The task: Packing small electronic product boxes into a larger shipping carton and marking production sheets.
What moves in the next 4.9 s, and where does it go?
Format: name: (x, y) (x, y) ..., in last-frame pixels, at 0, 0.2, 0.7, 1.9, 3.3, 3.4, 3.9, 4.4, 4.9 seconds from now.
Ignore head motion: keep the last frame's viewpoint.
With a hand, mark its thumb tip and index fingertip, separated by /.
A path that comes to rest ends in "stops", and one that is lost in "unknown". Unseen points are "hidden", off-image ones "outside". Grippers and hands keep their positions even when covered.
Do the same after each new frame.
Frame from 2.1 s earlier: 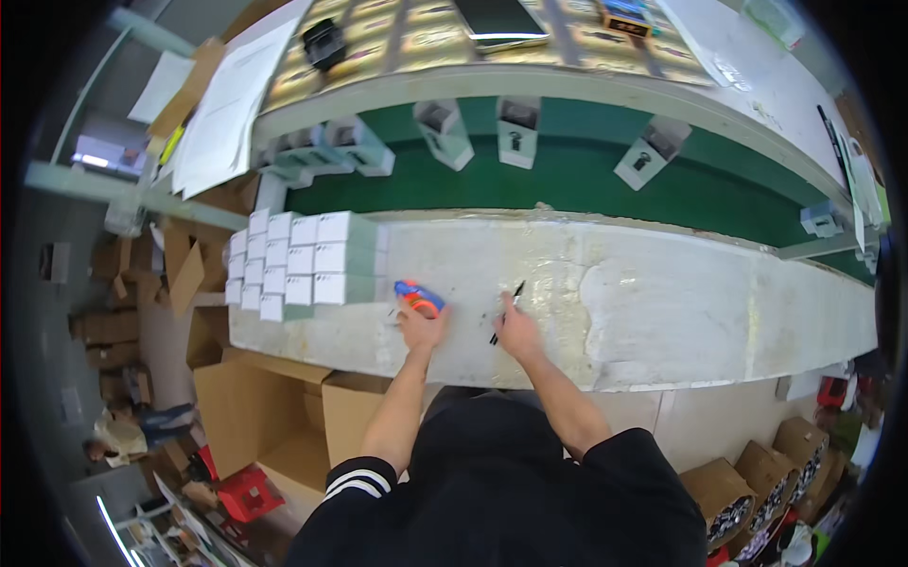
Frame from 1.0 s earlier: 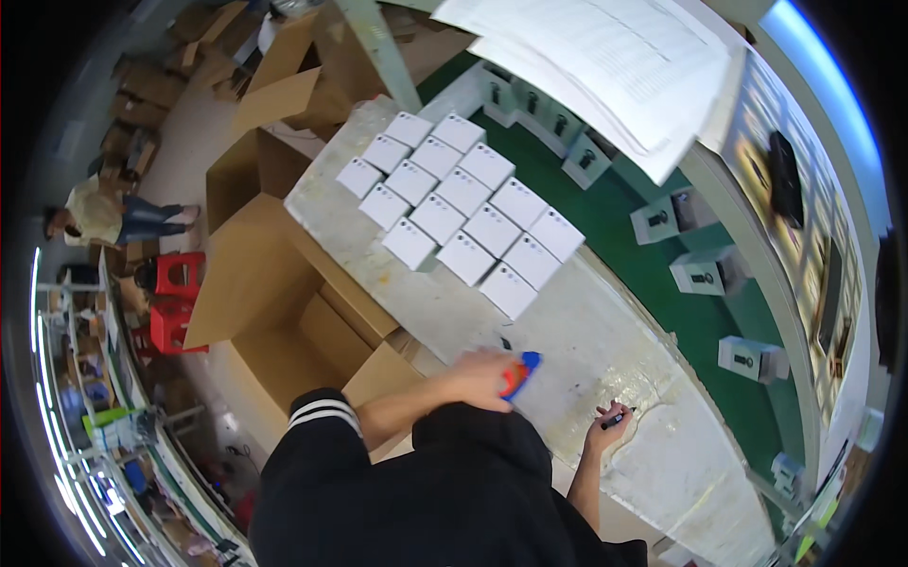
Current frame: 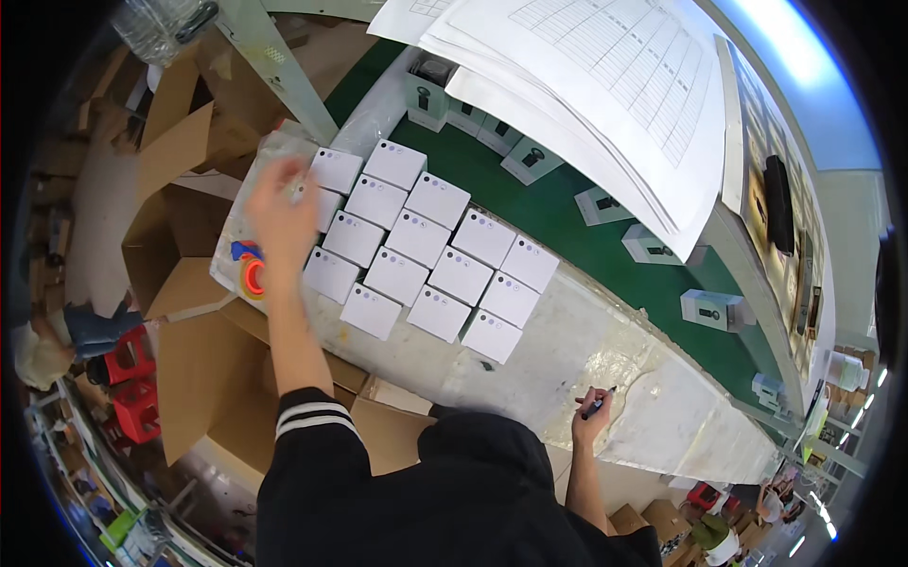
black marker pen: (596, 404) (586, 391) (590, 330) hidden (659, 441) (663, 435) (676, 430) (619, 419) (624, 403)
small white and green product box: hidden hidden hidden hidden (375, 137) (382, 157) (602, 386) (608, 400) (610, 388)
small white and green product box: hidden hidden hidden hidden (253, 131) (224, 134) (567, 372) (574, 384) (585, 377)
small white and green product box: (603, 207) hidden hidden hidden (637, 405) (645, 402) (663, 401) (674, 416) (674, 416)
small white and green product box: (653, 247) hidden hidden hidden (672, 423) (677, 419) (691, 420) (702, 430) (702, 430)
left hand: (313, 174)/(301, 161) (452, 88)/(437, 69) (453, 92)/(444, 64) (427, 68)/(420, 46) (304, 122)/(295, 121) (292, 136)/(281, 139) (597, 385)/(579, 377) (595, 393)/(587, 395) (591, 394)/(591, 386)
right hand: (592, 390)/(593, 392) (580, 379)/(580, 381) (583, 312)/(589, 308) (625, 214)/(641, 206) (663, 424)/(664, 432) (667, 419)/(666, 426) (679, 414)/(678, 422) (596, 421)/(623, 417) (602, 409)/(623, 402)

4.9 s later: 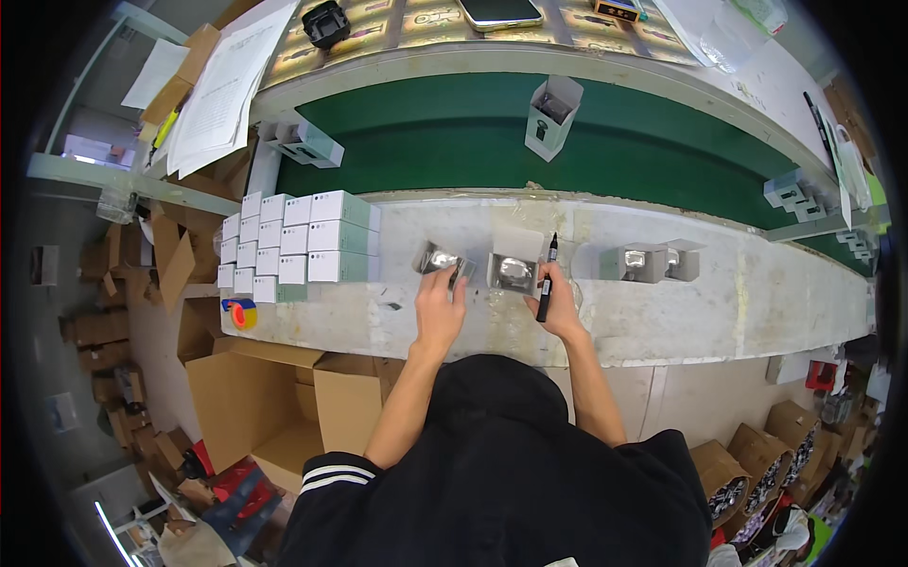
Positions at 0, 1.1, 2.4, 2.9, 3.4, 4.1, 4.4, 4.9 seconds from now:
black marker pen: (548, 279) (561, 292) (548, 321) (557, 318) (561, 325) (575, 313) (570, 306) (596, 303)
small white and green product box: (515, 269) (521, 302) (521, 301) (525, 298) (523, 295) (522, 300) (519, 297) (500, 320)
left hand: (457, 276)/(454, 269) (512, 301)/(505, 284) (507, 323)/(510, 311) (507, 322)/(526, 310) (510, 320)/(532, 307) (509, 326)/(532, 318) (512, 324)/(532, 315) (494, 344)/(515, 325)
right hand: (527, 297)/(543, 278) (533, 303)/(546, 285) (534, 326)/(537, 317) (537, 322)/(545, 314) (534, 319)/(548, 318) (537, 297)/(548, 300) (538, 291)/(546, 292) (581, 274)/(578, 266)

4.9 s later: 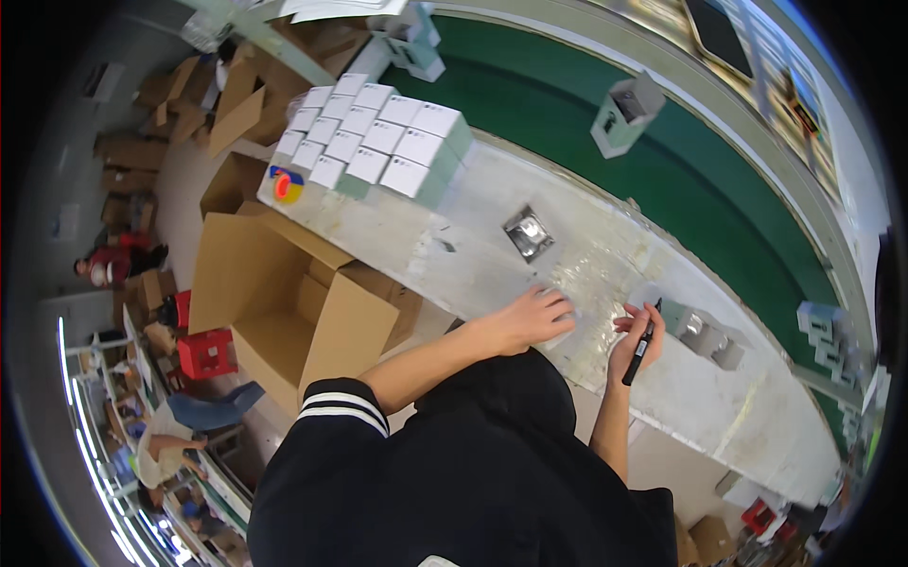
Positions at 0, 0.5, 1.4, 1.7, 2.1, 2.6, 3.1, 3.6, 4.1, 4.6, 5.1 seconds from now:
black marker pen: (643, 344) (600, 301) (577, 286) (579, 281) (561, 263) (535, 275) (537, 291) (564, 284) (592, 284) (602, 260) (603, 164)
small white and green product box: (556, 315) (322, 233) (276, 166) stops
small white and green product box: (529, 234) (529, 234) (532, 247) (522, 238) (526, 240) (524, 240) (522, 244) (520, 246) (533, 234) (298, 226) (295, 177)
left hand: (534, 332)/(564, 325) (308, 248)/(317, 219) (348, 205)/(349, 191) (504, 240)/(507, 221) (517, 246)/(519, 219) (503, 261)/(518, 236) (504, 269)/(510, 257) (525, 282)/(517, 255) (546, 271)/(519, 234) (318, 243)/(290, 224) (284, 206)/(275, 201)
right hand: (644, 312)/(645, 303) (588, 269)/(594, 267) (571, 261)/(578, 263) (556, 255)/(564, 252) (539, 251)/(559, 233) (523, 270)/(532, 257) (524, 280)/(530, 267) (541, 249)/(542, 245) (579, 247)/(578, 243) (591, 222)/(590, 219) (584, 128)/(599, 138)

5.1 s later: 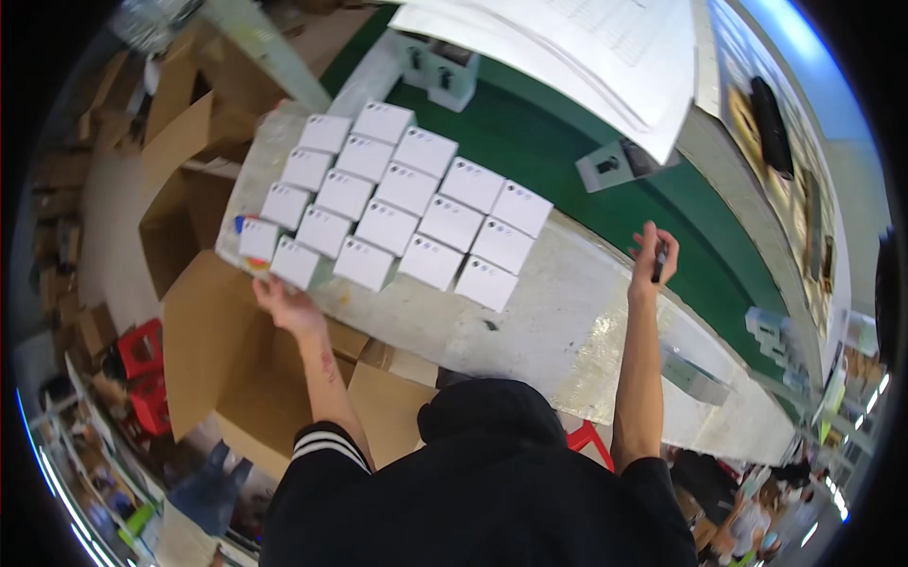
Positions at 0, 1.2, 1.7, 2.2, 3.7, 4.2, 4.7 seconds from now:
black marker pen: (658, 261) (595, 392) (600, 378) (592, 385) (615, 378) (632, 373) (635, 366)
small white and green product box: (619, 164) (562, 346) (564, 344) (565, 345) (575, 350) (582, 346) (386, 327)
left hand: (273, 286)/(253, 273) (481, 341)/(482, 331) (563, 345)/(568, 323) (545, 353)/(581, 345) (568, 370)/(570, 361) (587, 373)/(576, 338) (400, 342)/(364, 325)
right hand: (649, 223)/(653, 228) (593, 372)/(593, 379) (588, 364)/(596, 359) (585, 374)/(599, 361) (598, 354)/(594, 348) (630, 347)/(616, 339) (628, 340)/(615, 338)

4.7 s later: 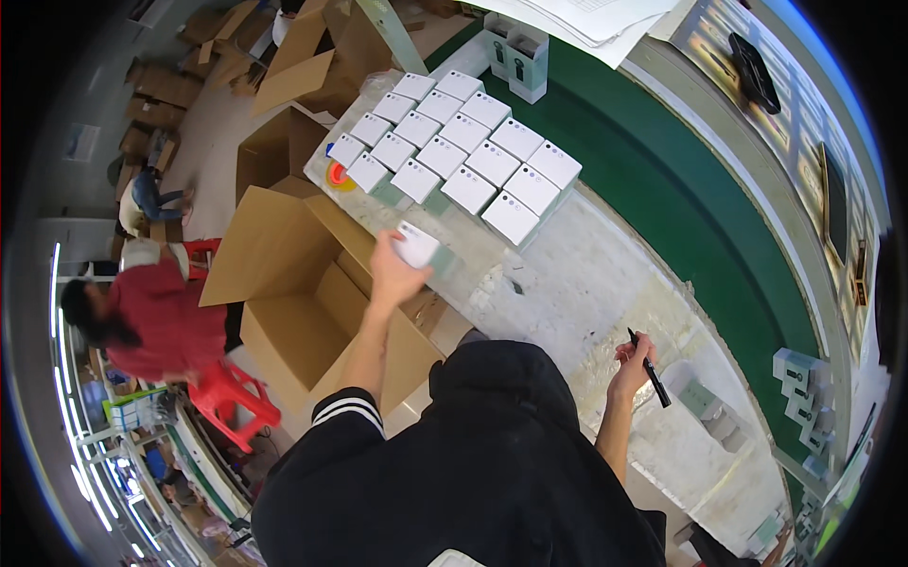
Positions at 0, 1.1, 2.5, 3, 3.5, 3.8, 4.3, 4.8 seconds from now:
black marker pen: (650, 369) (643, 373) (621, 357) (612, 359) (605, 364) (593, 362) (595, 357) (588, 362)
small white and green product box: (418, 247) (385, 200) stops
small white and green product box: (528, 68) (528, 68) (604, 312) (583, 315) (585, 330) (592, 323) stops
left hand: (426, 265)/(401, 237) (480, 115)/(473, 95) (601, 345)/(609, 340) (565, 286)/(572, 275) (561, 319)/(588, 310) (568, 332)/(597, 311) (572, 329)/(583, 324) (564, 326)/(579, 322)
right hand: (647, 337)/(635, 334) (646, 343)/(636, 339) (618, 333)/(618, 323) (602, 334)/(615, 320) (602, 347)/(610, 335) (583, 348)/(600, 338) (590, 347)/(595, 339) (587, 347)/(592, 338)

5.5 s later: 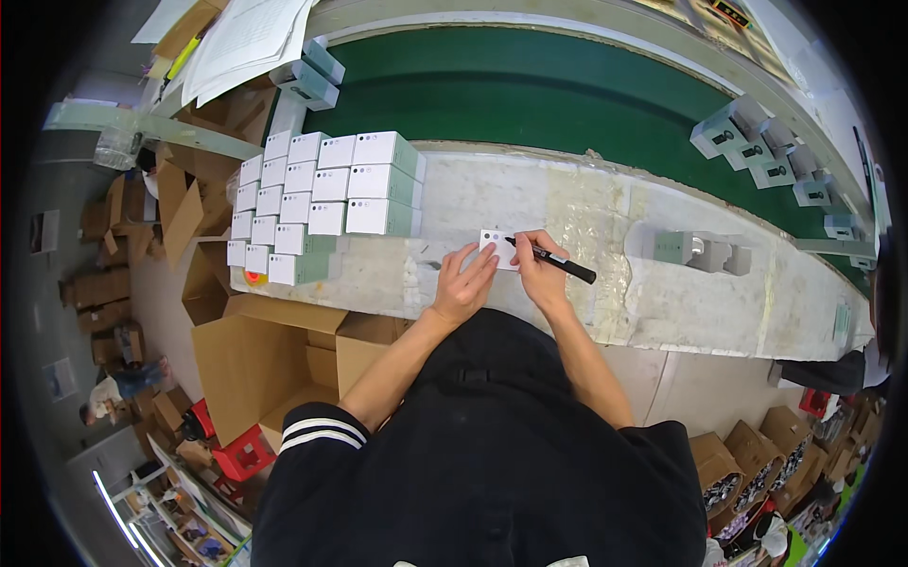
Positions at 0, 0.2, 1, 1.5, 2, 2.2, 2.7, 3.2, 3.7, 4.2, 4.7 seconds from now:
black marker pen: (555, 261) (548, 254) (663, 272) (668, 261) (573, 284) (560, 298) (592, 259) (585, 287) (575, 288) (573, 299) (594, 286)
small white and green product box: (499, 249) (498, 249) (494, 255) (362, 270) (334, 257) stops
small white and green product box: (680, 249) (680, 249) (674, 246) (673, 248) (576, 246) (539, 256) (548, 242) (547, 264) (548, 254) stops
left hand: (490, 273)/(495, 259) (508, 279)/(497, 259) (512, 269)/(484, 244) (376, 277)/(340, 267) (391, 262)/(372, 258) (477, 261)/(470, 244) (528, 242)/(521, 229) (523, 276)/(534, 248) (529, 275)/(538, 248) (528, 280)/(535, 269) (526, 277)/(537, 263)
right hand: (518, 238)/(515, 242) (518, 235)/(517, 237) (667, 250)/(683, 252) (673, 241)/(679, 252) (576, 253)/(586, 259) (554, 258)/(564, 262) (556, 249)/(577, 229) (571, 269)/(573, 253) (556, 280)/(564, 265) (559, 286)/(562, 273) (569, 253)/(565, 252)

